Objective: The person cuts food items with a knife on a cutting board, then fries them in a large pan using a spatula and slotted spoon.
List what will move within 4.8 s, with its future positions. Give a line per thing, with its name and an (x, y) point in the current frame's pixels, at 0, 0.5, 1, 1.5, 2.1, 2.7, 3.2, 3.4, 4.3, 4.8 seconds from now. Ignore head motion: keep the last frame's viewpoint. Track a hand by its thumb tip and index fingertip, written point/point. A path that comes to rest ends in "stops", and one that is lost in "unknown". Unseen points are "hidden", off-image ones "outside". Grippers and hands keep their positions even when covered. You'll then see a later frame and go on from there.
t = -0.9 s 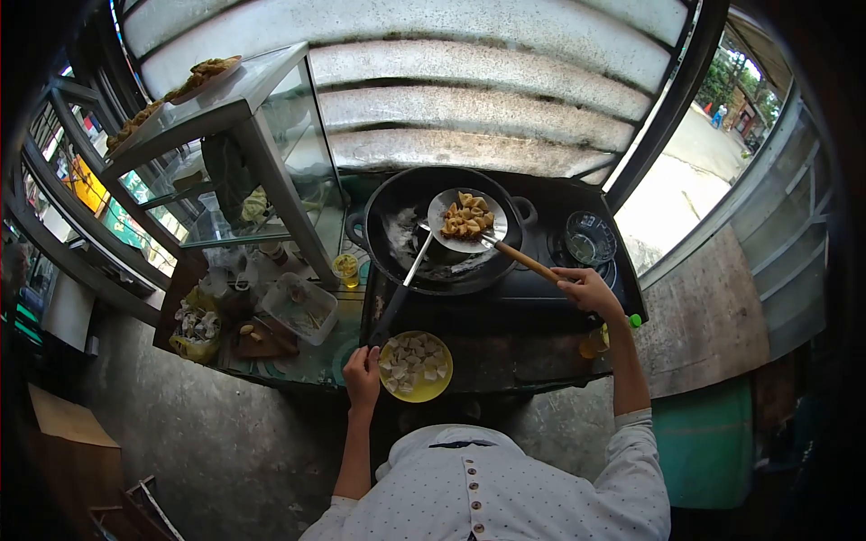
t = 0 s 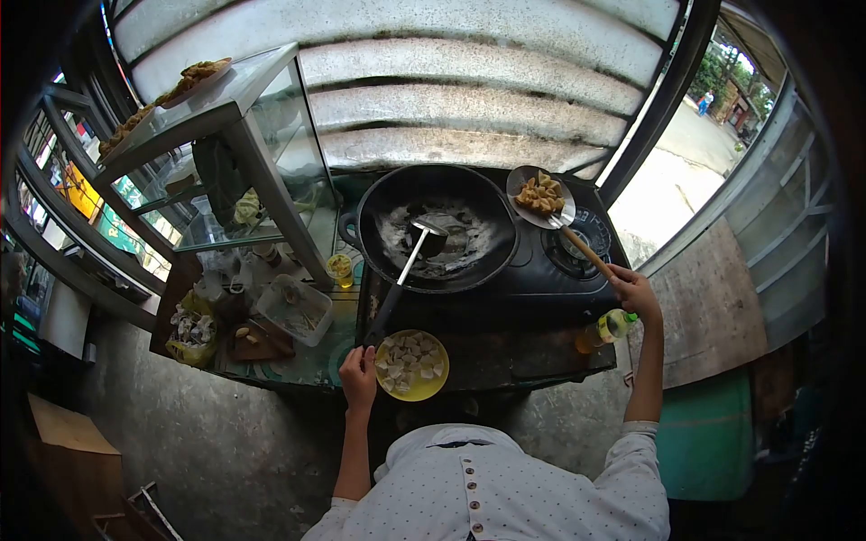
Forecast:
slotted spoon with wooden handle: (558, 220) (589, 248) stops
metal spatula with black handle: (401, 281) (400, 280) (401, 280) (398, 276) (395, 252) (390, 257) (367, 252) stops
left hand: (371, 347)/(367, 359) (372, 347)/(367, 356) (368, 341)/(375, 349) (362, 320)/(375, 325) (362, 293)/(376, 299) (337, 292)/(355, 296) (306, 280)/(322, 283) (306, 280)/(323, 282) (367, 345)/(359, 343) (384, 372)/(382, 368)
right hand: (609, 279)/(604, 268) (614, 284)/(615, 279) (606, 283)/(613, 274) (553, 311)/(556, 292) (473, 371)/(469, 355) (454, 388)/(449, 373) (458, 389)/(454, 376) (457, 389)/(452, 376) (451, 385)/(455, 363) (454, 378)/(456, 368)

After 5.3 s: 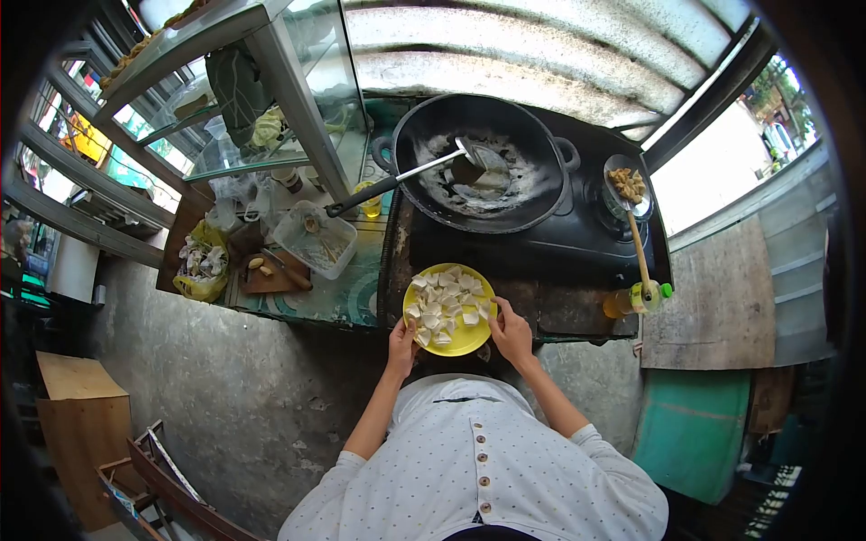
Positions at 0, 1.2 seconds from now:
yellow plate of dumplings: (449, 310) (454, 248)
left hand: (412, 320)/(419, 311) (405, 265)/(413, 259)
right hand: (490, 318)/(495, 304) (510, 202)/(512, 202)

